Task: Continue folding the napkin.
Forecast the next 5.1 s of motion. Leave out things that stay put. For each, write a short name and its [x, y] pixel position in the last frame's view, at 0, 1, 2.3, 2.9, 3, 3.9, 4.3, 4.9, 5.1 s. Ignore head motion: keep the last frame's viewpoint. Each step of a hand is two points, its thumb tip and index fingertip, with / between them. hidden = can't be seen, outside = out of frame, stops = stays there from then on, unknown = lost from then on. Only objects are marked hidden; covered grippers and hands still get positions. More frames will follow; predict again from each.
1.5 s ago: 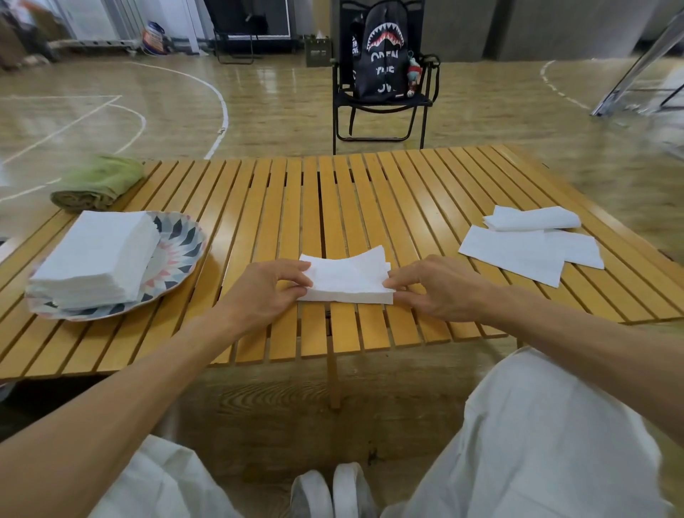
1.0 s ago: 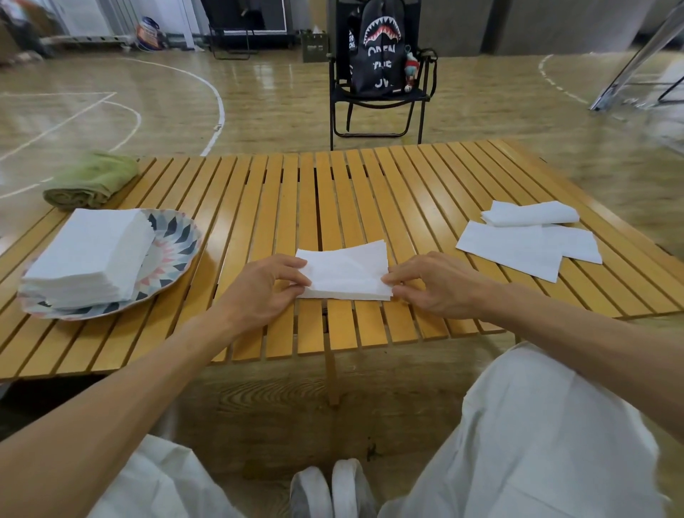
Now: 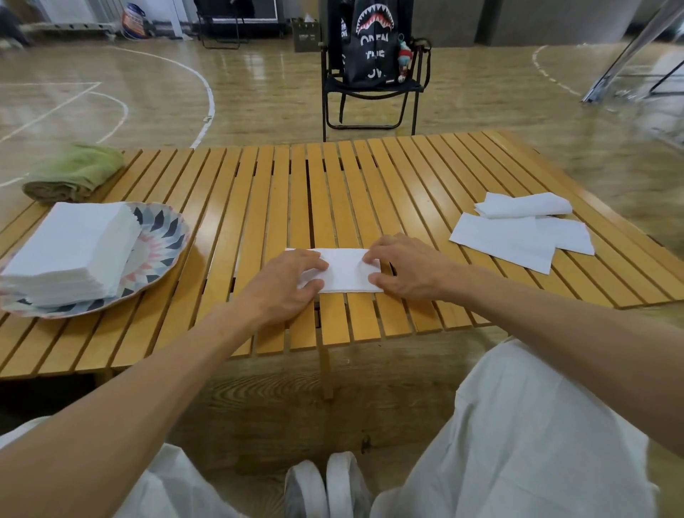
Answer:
white paper napkin: [503, 241] [489, 229] [362, 237] [345, 261] [345, 263] [353, 266] [326, 247] stops
left hand: [321, 278]/[328, 259] [461, 254]/[465, 251] [326, 208]/[321, 219] [300, 234]/[299, 236] [300, 236]/[298, 238] [332, 261]/[342, 250] [392, 247]/[402, 235] [487, 201]/[481, 197] [494, 202]/[487, 193]
right hand: [369, 274]/[362, 254] [488, 241]/[487, 244] [403, 228]/[403, 230] [384, 246]/[387, 240] [384, 248]/[387, 240] [366, 259]/[362, 250] [445, 237]/[441, 240] [547, 194]/[554, 185] [532, 205]/[527, 187]

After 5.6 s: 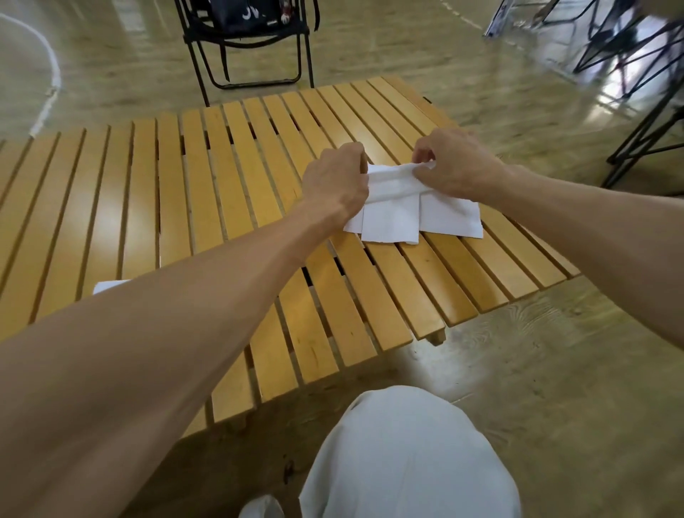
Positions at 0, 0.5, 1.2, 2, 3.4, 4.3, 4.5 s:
white paper napkin: [395, 182] [338, 174] [150, 209] [152, 238] [183, 298] [213, 278] [169, 291]
left hand: [359, 171]/[362, 169] [295, 149]/[294, 144] [59, 158]/[57, 148] [50, 287]/[68, 255] [47, 332]/[97, 329] [146, 307]/[160, 268] [223, 281]/[235, 250]
right hand: [421, 164]/[417, 160] [366, 155]/[366, 147] [185, 218]/[200, 216] [191, 255]/[201, 244] [195, 325]/[212, 314] [210, 292]/[206, 266] [307, 229]/[303, 216]

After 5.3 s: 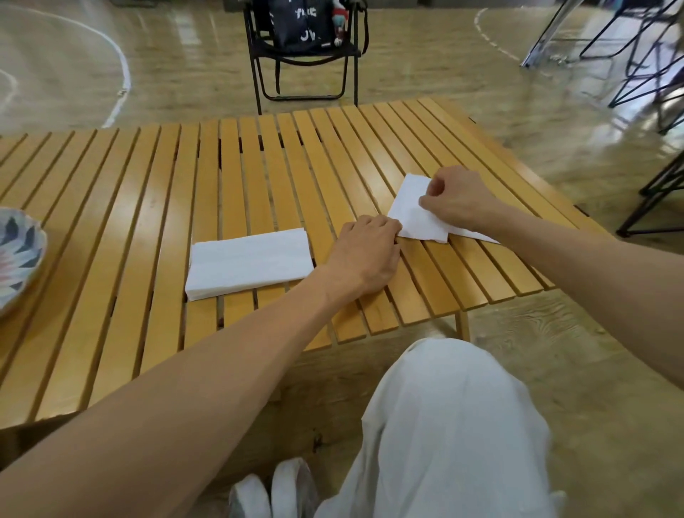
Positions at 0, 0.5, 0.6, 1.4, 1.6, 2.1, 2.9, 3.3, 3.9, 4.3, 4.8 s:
white paper napkin: [466, 232] [459, 224] [463, 225] [416, 142] [337, 150] [187, 224] [204, 268] [211, 276] [247, 270] stops
white paper napkin: [420, 210] [420, 210] [419, 211] [342, 246] [342, 246] [342, 246] [342, 246] [342, 246] [342, 246] [378, 232] [394, 232]
left hand: [395, 239]/[398, 226] [407, 226]/[391, 223] [398, 226]/[394, 229] [345, 209]/[339, 192] [308, 164]/[316, 181] [220, 201]/[227, 191] [199, 233]/[196, 243] [209, 242]/[197, 224] [278, 242]/[282, 229] [362, 226]/[347, 214] [345, 219]/[349, 218]
right hand: [427, 198]/[432, 197] [455, 211]/[458, 191] [461, 212]/[464, 203] [447, 133]/[443, 141] [382, 134]/[380, 144] [284, 167]/[279, 178] [303, 237]/[311, 244] [301, 228]/[311, 229] [371, 207]/[354, 202] [414, 210]/[409, 189] [422, 216]/[422, 199]

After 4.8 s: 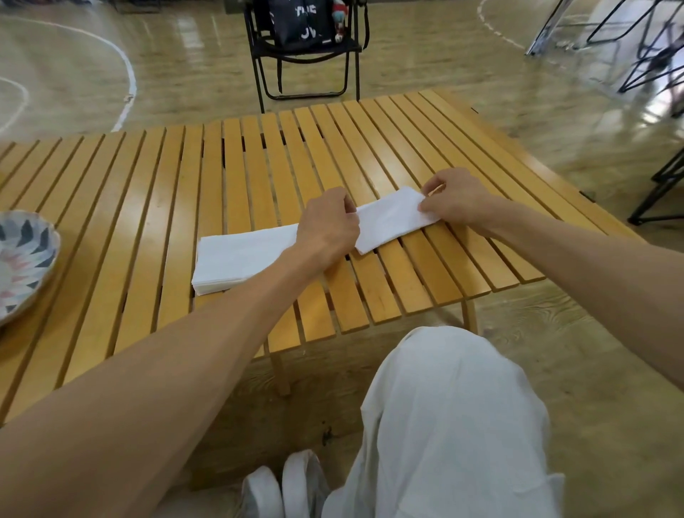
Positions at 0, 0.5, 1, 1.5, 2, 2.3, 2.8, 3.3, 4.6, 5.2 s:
white paper napkin: [391, 218] [397, 222] [395, 222] [397, 224] [400, 220] [403, 218] [412, 211] [413, 210] [393, 221] [166, 252]
left hand: [347, 212]/[351, 211] [353, 207]/[353, 201] [404, 264]/[407, 238] [404, 260]/[395, 232] [400, 260]/[396, 228] [400, 259]/[396, 223] [383, 239]/[369, 208] [377, 234]/[369, 215] [372, 215]/[373, 215] [211, 198]/[208, 202]
right hand: [424, 206]/[424, 190] [435, 208]/[426, 198] [438, 213]/[428, 203] [434, 229]/[429, 224] [452, 221]/[448, 211] [453, 218]/[451, 209] [458, 214]/[452, 213] [452, 216]/[452, 215] [424, 200]/[423, 209] [309, 226]/[314, 226]

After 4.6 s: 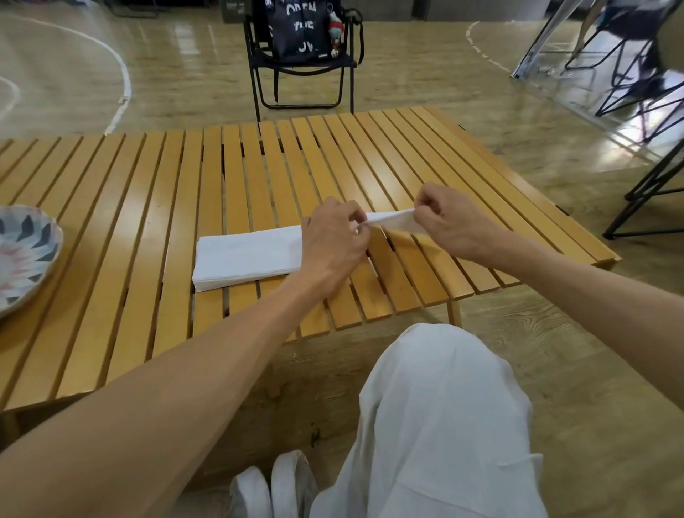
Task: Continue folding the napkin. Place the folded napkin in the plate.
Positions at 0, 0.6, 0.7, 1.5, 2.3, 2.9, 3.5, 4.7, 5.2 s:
white paper napkin: [389, 220] [263, 229] [256, 240] [258, 253] [263, 264] [260, 281] [203, 248] outside outside
left hand: [366, 220]/[366, 220] [214, 199]/[211, 203] [207, 210]/[203, 217] [209, 234]/[199, 221] [252, 256]/[250, 232] [259, 278]/[254, 254] [198, 242]/[201, 235] outside outside
right hand: [414, 207]/[413, 216] [306, 229]/[311, 229] [297, 234]/[306, 235] [300, 243]/[308, 242] [251, 263]/[262, 232] [266, 286]/[267, 256] [213, 208]/[219, 201] outside outside

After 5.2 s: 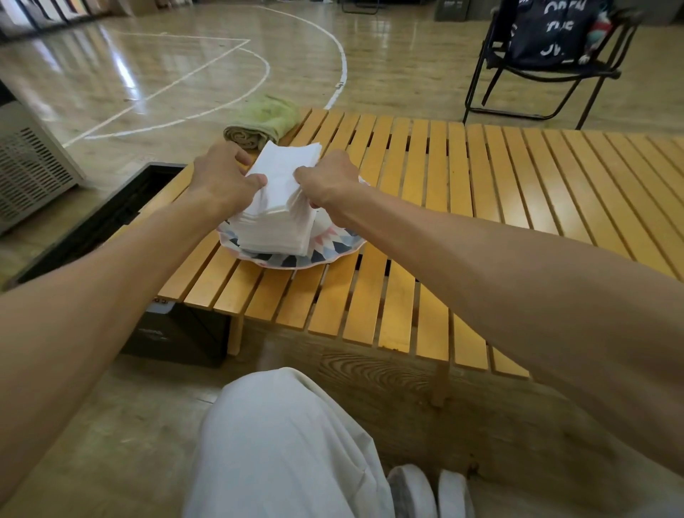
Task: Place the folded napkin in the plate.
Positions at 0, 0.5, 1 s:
white paper napkin: [278, 178] [280, 192] [303, 184]
left hand: [264, 171]/[246, 155] [274, 183]/[274, 168] [294, 173]/[287, 143]
right hand: [303, 171]/[311, 174] [286, 181]/[301, 163] [315, 176]/[327, 149]

